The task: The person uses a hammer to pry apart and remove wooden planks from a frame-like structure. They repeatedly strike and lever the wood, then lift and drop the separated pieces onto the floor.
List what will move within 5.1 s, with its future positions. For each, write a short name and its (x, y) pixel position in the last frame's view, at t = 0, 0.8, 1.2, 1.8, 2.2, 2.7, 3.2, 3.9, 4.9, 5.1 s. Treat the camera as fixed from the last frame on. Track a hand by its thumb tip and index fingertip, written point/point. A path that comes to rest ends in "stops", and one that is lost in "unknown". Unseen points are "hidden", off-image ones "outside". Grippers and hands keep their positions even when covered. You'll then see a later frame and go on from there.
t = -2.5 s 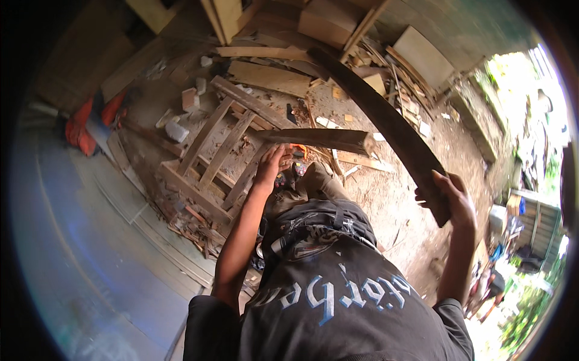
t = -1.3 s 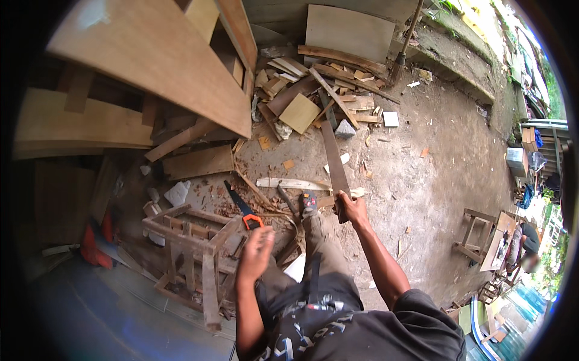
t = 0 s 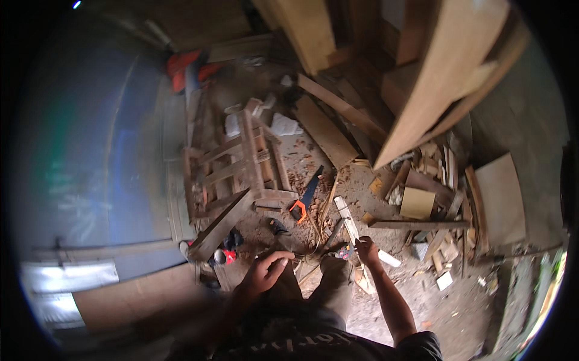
left hand: (287, 263)/(293, 258) (165, 235)/(169, 229) (146, 210)/(150, 205) (166, 223)/(172, 220) (177, 229)/(185, 226) (176, 231)/(183, 227) (176, 240)/(180, 235) (178, 239)/(183, 236) (181, 248)/(186, 241) (206, 263)/(205, 236)
right hand: (354, 243)/(360, 240) (230, 216)/(231, 228) (236, 222)/(233, 230) (268, 205)/(273, 219) (244, 207)/(238, 216) (237, 208)/(227, 220) (229, 215)/(223, 225) (286, 200)/(289, 206) (263, 213)/(267, 214) (249, 219)/(254, 217)

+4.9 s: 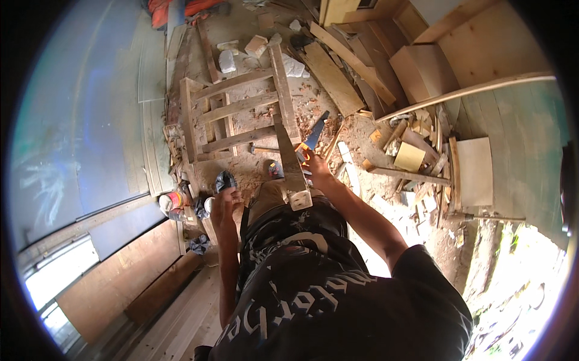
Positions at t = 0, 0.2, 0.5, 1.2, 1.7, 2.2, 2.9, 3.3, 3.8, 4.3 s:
left hand: (233, 197)/(233, 187) (293, 209)/(281, 176) (310, 204)/(305, 183) (312, 203)/(308, 181) (255, 182)/(255, 180) (192, 167)/(194, 166) (142, 207)/(145, 206) (147, 214)/(151, 212) (109, 173)/(113, 172) (105, 134)/(109, 134)
right hand: (308, 150)/(305, 152) (298, 156)/(293, 154) (311, 155)/(310, 154) (302, 125)/(289, 115) (309, 145)/(304, 156) (307, 133)/(310, 135) (187, 122)/(195, 114) (165, 134)/(173, 127) (146, 128)/(154, 124) (140, 104)/(147, 102)

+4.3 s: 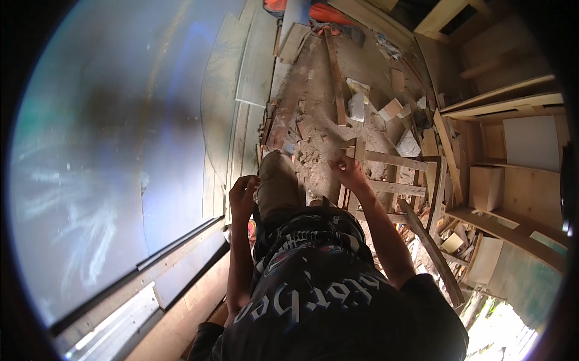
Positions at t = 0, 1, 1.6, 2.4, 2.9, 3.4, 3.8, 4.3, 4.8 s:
long reddish-brown wooden beam: (336, 77) (336, 77) (336, 76) (357, 80) (351, 85) (357, 68) (365, 54) (363, 29) outside
left hand: (252, 179)/(255, 177) (320, 145)/(320, 147) (321, 140)/(321, 144) (301, 96)/(300, 96) (343, 107)/(354, 81) (367, 51)/(366, 42) (389, 23)/(389, 18) outside unknown
right hand: (330, 164)/(336, 162) (333, 124)/(350, 121) (337, 111)/(337, 115) (357, 102)/(353, 106) (353, 94)/(336, 96) (353, 169)/(341, 175) (311, 205)/(300, 210) (367, 92)/(394, 109) (351, 29)/(392, 35)

